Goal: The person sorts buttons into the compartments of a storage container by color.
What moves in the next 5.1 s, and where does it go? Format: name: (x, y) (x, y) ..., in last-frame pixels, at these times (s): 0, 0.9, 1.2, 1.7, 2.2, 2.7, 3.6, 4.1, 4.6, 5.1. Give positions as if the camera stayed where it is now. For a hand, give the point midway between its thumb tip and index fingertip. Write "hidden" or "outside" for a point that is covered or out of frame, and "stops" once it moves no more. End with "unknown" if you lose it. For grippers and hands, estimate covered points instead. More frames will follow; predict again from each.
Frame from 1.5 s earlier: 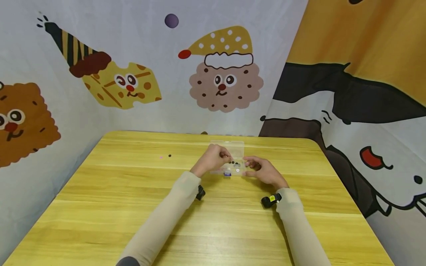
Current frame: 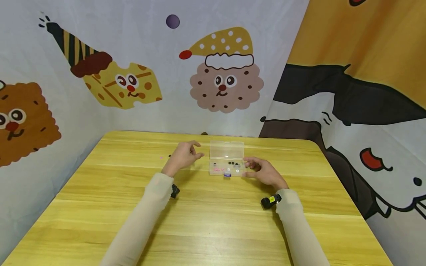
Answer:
left hand: (204, 151) (182, 150) (177, 150) (169, 150) (163, 155) (162, 158) (162, 158) (162, 158) (162, 157) (168, 154)

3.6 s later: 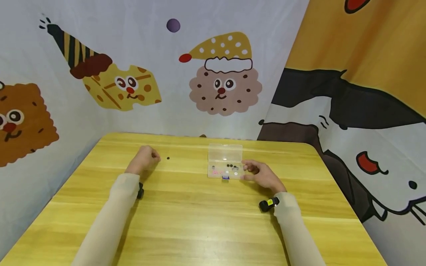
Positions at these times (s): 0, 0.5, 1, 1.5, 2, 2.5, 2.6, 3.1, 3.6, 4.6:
small pink button: hidden (161, 159) (161, 159) (167, 156) (173, 156) (179, 155) (180, 155) (190, 156) (200, 157) (213, 162)
left hand: (161, 160) (161, 160) (161, 159) (166, 156) (172, 156) (179, 155) (180, 155) (190, 156) (201, 157) (214, 162)

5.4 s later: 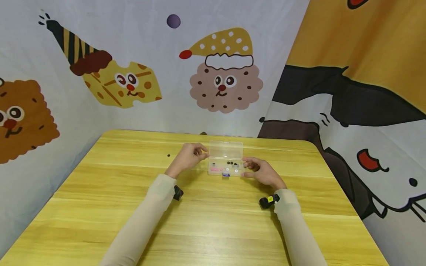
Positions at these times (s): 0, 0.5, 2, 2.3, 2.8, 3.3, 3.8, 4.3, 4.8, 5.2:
small black button: (168, 155) hidden hidden hidden hidden (169, 156) (171, 156) (177, 155) (185, 154) (193, 154)
left hand: (209, 154) (199, 151) (170, 153) (169, 155) (169, 156) (169, 156) (171, 156) (177, 155) (186, 155) (193, 155)

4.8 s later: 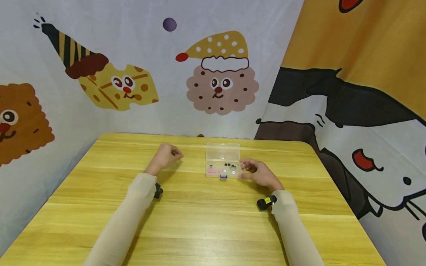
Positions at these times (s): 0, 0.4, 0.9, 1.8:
small black button: (182, 156) (190, 156) (198, 156) (215, 156)
left hand: (183, 157) (190, 157) (198, 157) (216, 157)

